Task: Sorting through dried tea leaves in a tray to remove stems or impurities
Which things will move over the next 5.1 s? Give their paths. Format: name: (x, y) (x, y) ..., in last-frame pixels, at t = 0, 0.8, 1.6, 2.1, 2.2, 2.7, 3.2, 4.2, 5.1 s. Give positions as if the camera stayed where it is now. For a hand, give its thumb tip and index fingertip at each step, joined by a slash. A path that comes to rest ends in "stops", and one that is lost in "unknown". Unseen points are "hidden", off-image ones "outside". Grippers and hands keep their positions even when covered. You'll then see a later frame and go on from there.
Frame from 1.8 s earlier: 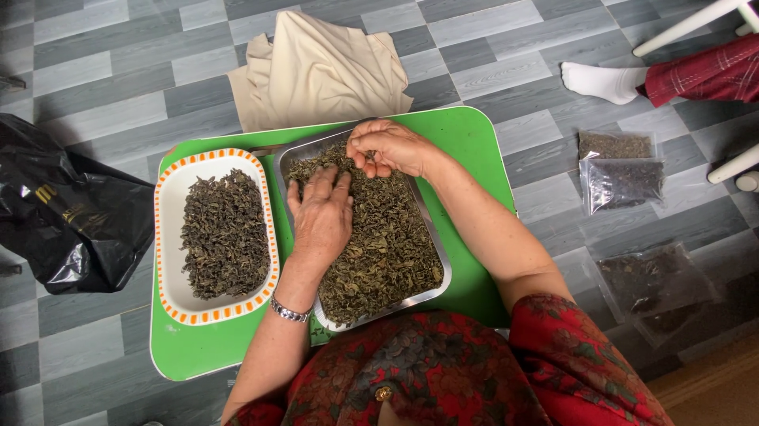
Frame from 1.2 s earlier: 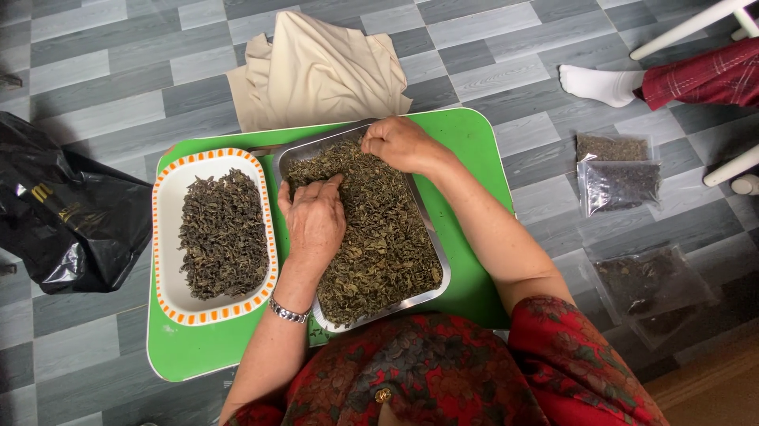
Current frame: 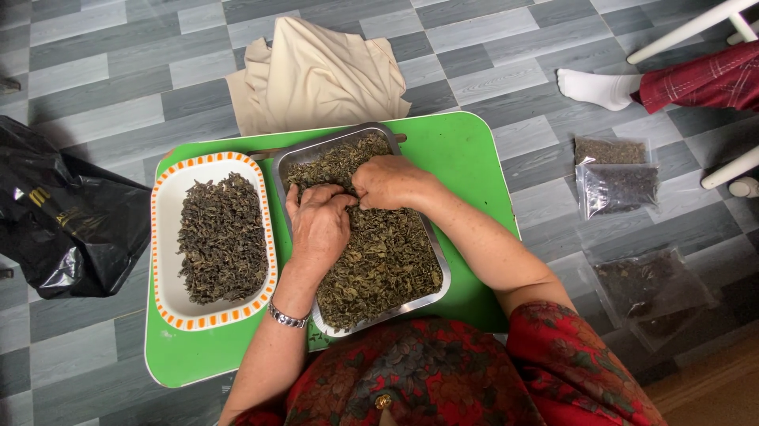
pinch of dried tea leaves and stems: hidden (378, 168) (376, 180) (370, 181) (370, 177) (362, 157) (375, 159) hidden hidden
left hand: (343, 211)/(353, 204) (344, 206)/(349, 201) (348, 204)/(351, 197) (349, 205)/(351, 198) (349, 205)/(351, 197) (346, 204)/(349, 196) (348, 201)/(348, 192) (313, 165)/(324, 167) (279, 187)/(274, 175)
right hand: (360, 201)/(364, 205) (359, 156)/(353, 167) (378, 191)/(370, 179) (372, 188)/(369, 185) (373, 185)/(370, 180) (367, 163)/(363, 163) (356, 140)/(359, 155) (360, 148)/(354, 153) (359, 140)/(346, 150)

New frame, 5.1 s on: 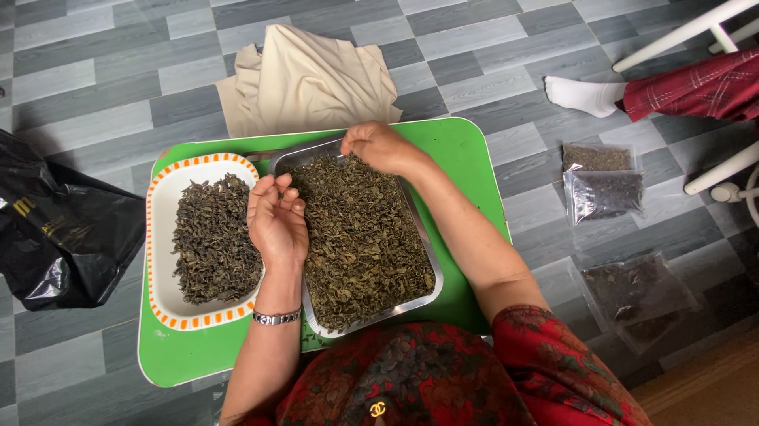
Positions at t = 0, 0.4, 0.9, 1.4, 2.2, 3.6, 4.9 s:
right hand: (356, 145)/(343, 155) (341, 155)/(329, 165) (331, 158)/(328, 161) (331, 168)/(329, 171) (334, 161)/(332, 162) (341, 149)/(330, 150) (337, 168)/(336, 172)

